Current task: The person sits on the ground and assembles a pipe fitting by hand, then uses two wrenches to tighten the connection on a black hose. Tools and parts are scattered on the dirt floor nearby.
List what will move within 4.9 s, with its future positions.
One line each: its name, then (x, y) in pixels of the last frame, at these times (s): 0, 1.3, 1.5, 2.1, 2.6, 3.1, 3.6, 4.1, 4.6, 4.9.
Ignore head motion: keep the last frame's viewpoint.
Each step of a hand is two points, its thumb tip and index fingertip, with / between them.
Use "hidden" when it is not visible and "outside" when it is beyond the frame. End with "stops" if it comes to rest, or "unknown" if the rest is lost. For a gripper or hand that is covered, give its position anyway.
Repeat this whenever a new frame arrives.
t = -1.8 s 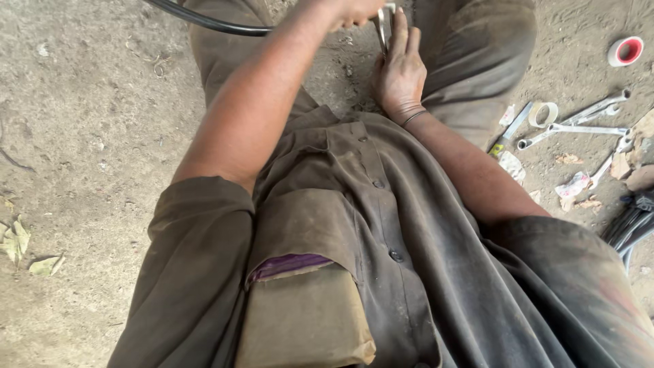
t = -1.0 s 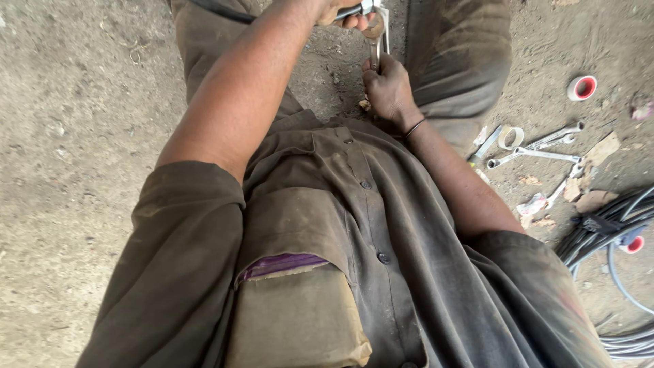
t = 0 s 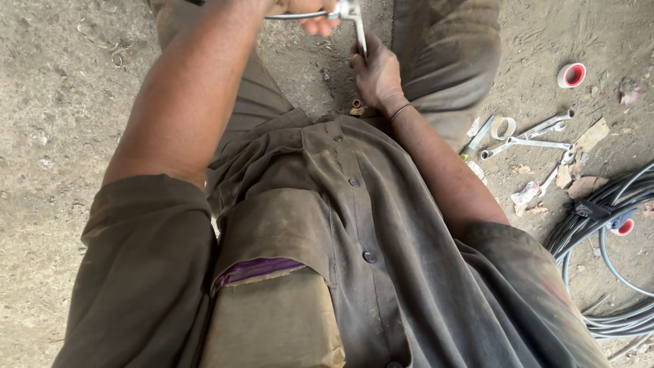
black hose with metal fitting: (286, 16) hidden hidden hidden (231, 29) (227, 28) (222, 27) (207, 38) (197, 31) (176, 38)
silver open-end wrench: (363, 49) (371, 72) (369, 70) (354, 61) (354, 49) (356, 50) (367, 67) (372, 71) (380, 74) (383, 79)
silver offset ring wrench: (357, 59) (359, 70) (359, 71) (357, 85) (357, 86) (357, 78) (365, 84) (365, 78) (373, 77) (375, 77)
right hand: (359, 55)/(359, 50) (372, 78)/(361, 74) (373, 76)/(359, 56) (360, 58)/(348, 46) (357, 51)/(352, 44) (363, 48)/(353, 38) (373, 95)/(385, 52) (377, 88)/(379, 55) (377, 91)/(386, 71) (386, 106)/(390, 78)

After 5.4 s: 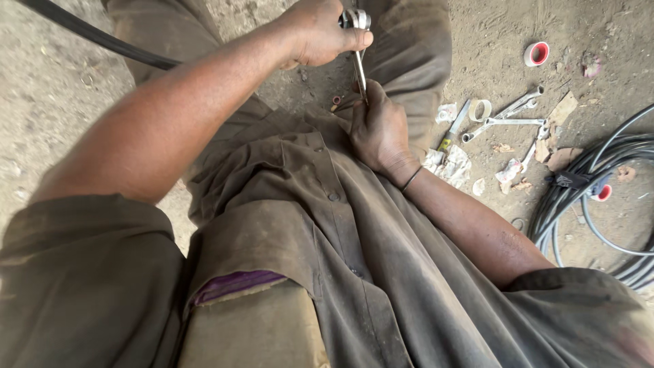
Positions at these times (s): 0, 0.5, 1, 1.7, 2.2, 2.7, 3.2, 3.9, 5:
black hose with metal fitting: (128, 50) (166, 30) (125, 18) (118, 44) (133, 53) (131, 47) (151, 36) (126, 41) (161, 29)
silver open-end wrench: (362, 80) (363, 88) (370, 91) (380, 91) (378, 94) (385, 77) (373, 81) (352, 79) (349, 71)
silver offset ring wrench: (356, 74) (363, 66) (367, 60) (359, 70) (356, 79) (368, 67) (367, 74) (366, 52) (362, 51)
left hand: (369, 37)/(353, 30) (368, 48)/(342, 38) (358, 62)/(345, 45) (348, 73)/(348, 39) (370, 69)/(366, 31) (393, 48)/(380, 42) (377, 57)/(365, 36) (365, 58)/(351, 46) (357, 53)/(345, 17)
right hand: (360, 100)/(359, 83) (356, 103)/(350, 101) (361, 108)/(352, 111) (392, 114)/(383, 94) (382, 110)/(375, 83) (387, 101)/(389, 78) (358, 91)/(373, 58) (349, 87)/(366, 48) (342, 73)/(358, 58)

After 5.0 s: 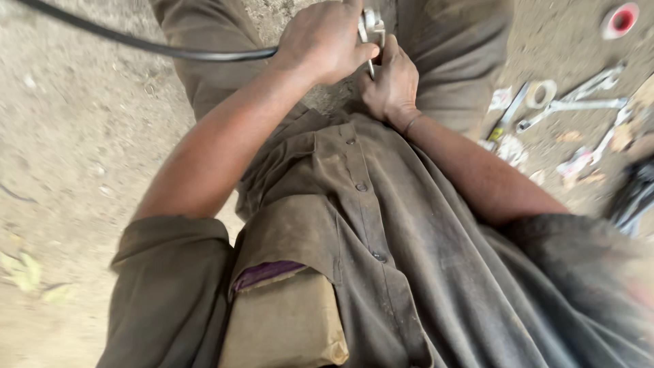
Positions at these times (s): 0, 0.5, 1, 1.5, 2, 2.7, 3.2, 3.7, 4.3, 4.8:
black hose with metal fitting: (184, 53) (235, 6) (211, 3) (194, 37) (190, 60) (213, 64) (204, 66) (206, 64) (230, 31) (210, 43)
silver open-end wrench: (370, 65) (369, 50) (370, 51) (370, 78) (403, 91) (374, 72) (366, 76) (367, 75) (365, 69) (365, 57)
silver offset ring wrench: (383, 43) (378, 36) (367, 62) (362, 57) (362, 65) (361, 71) (360, 71) (362, 72) (367, 54) (365, 34)
left hand: (373, 49)/(359, 13) (360, 36)/(342, 19) outside/(326, 3) (325, 26)/(322, 25) (322, 41)/(323, 39) (323, 45)/(323, 50) (322, 46)/(322, 51) (331, 42)/(331, 52) (383, 25)/(350, 33) outside/(353, 7)
right hand: (363, 69)/(378, 51) (362, 58)/(368, 44) (369, 66)/(362, 57) (375, 89)/(374, 85) (406, 105)/(402, 100) (384, 87)/(364, 51) (378, 100)/(362, 51) (378, 93)/(365, 46) (370, 96)/(363, 61) (367, 89)/(366, 61)

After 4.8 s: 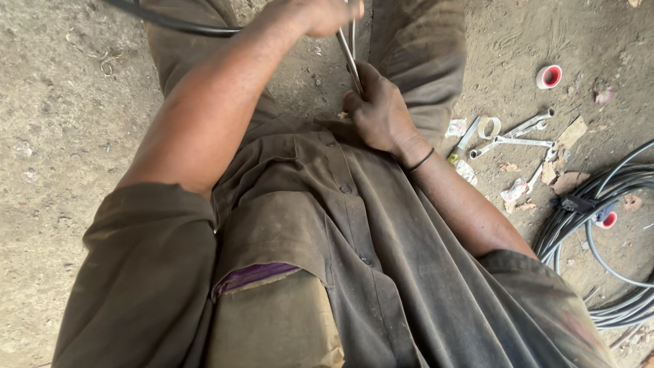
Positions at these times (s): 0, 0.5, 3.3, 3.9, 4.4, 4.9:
black hose with metal fitting: (189, 27) (179, 37) outside (150, 26) (165, 28) (186, 29)
silver open-end wrench: (352, 64) (349, 71) (354, 48) (354, 58) (345, 84) (355, 85)
silver offset ring wrench: (354, 43) (350, 52) (367, 43) (364, 42) (364, 61) (359, 60)
left hand: (352, 7)/(339, 17) (335, 19)/(322, 35) (337, 9)/(334, 20) (336, 23)/(332, 34) (330, 14)/(327, 26) (328, 3)/(325, 17)
right hand: (352, 94)/(352, 69) (346, 95)/(352, 73) (359, 65)/(370, 45) (363, 95)/(374, 55) (357, 112)/(365, 101) (359, 103)/(368, 100)

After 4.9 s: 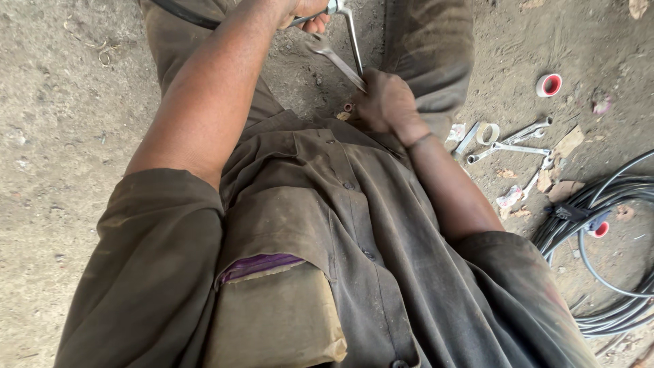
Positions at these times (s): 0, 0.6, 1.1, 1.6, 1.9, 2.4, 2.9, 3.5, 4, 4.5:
black hose with metal fitting: (187, 14) (197, 21) (204, 19) (127, 17) (115, 21) (143, 5) (157, 17) (173, 22) hidden hidden
silver open-end wrench: (350, 74) (359, 64) (342, 57) (337, 55) (338, 57) (339, 67) (360, 67) (343, 42) (346, 54) (342, 44)
silver offset ring wrench: (356, 51) (356, 46) (351, 44) (349, 39) (350, 43) (355, 47) (349, 52) (351, 31) (359, 44) (356, 37)
left hand: outside/(323, 9) outside/(328, 9) (350, 14)/(334, 22) (355, 14)/(328, 15) (354, 15)/(327, 6) outside/(323, 14) (316, 3)/(312, 21) (335, 8)/(326, 22) unknown
right hand: (354, 91)/(363, 89) (361, 75)/(364, 82) (335, 81)/(363, 44) (337, 63)/(354, 50) (339, 63)/(357, 44) (346, 89)/(351, 67) (366, 75)/(368, 69) (350, 66)/(352, 49) (338, 73)/(367, 48) (345, 60)/(355, 51)

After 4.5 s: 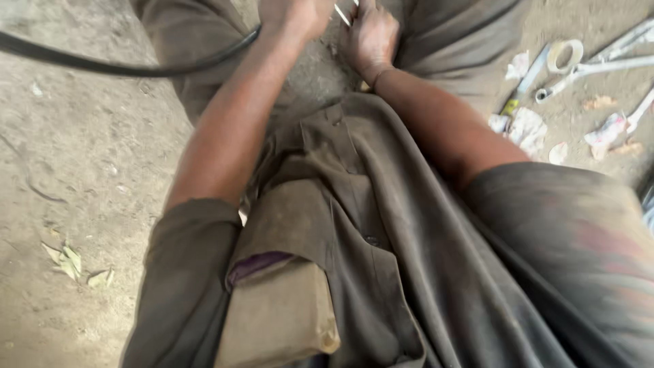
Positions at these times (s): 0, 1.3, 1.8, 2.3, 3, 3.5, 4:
black hose with metal fitting: hidden (194, 57) (180, 61) (163, 67) (190, 55) (184, 62) (200, 60)
silver open-end wrench: (343, 16) (353, 25) (356, 17) (349, 24) (337, 20) (340, 26) (372, 33)
silver offset ring wrench: (357, 3) (359, 0) outside (364, 0) (362, 16) (360, 15) (370, 33)
right hand: (351, 32)/(359, 19) (355, 29)/(351, 28) (347, 42)/outside (352, 27)/(368, 11) (353, 43)/(347, 6) (357, 49)/(354, 38) (376, 43)/(377, 32)

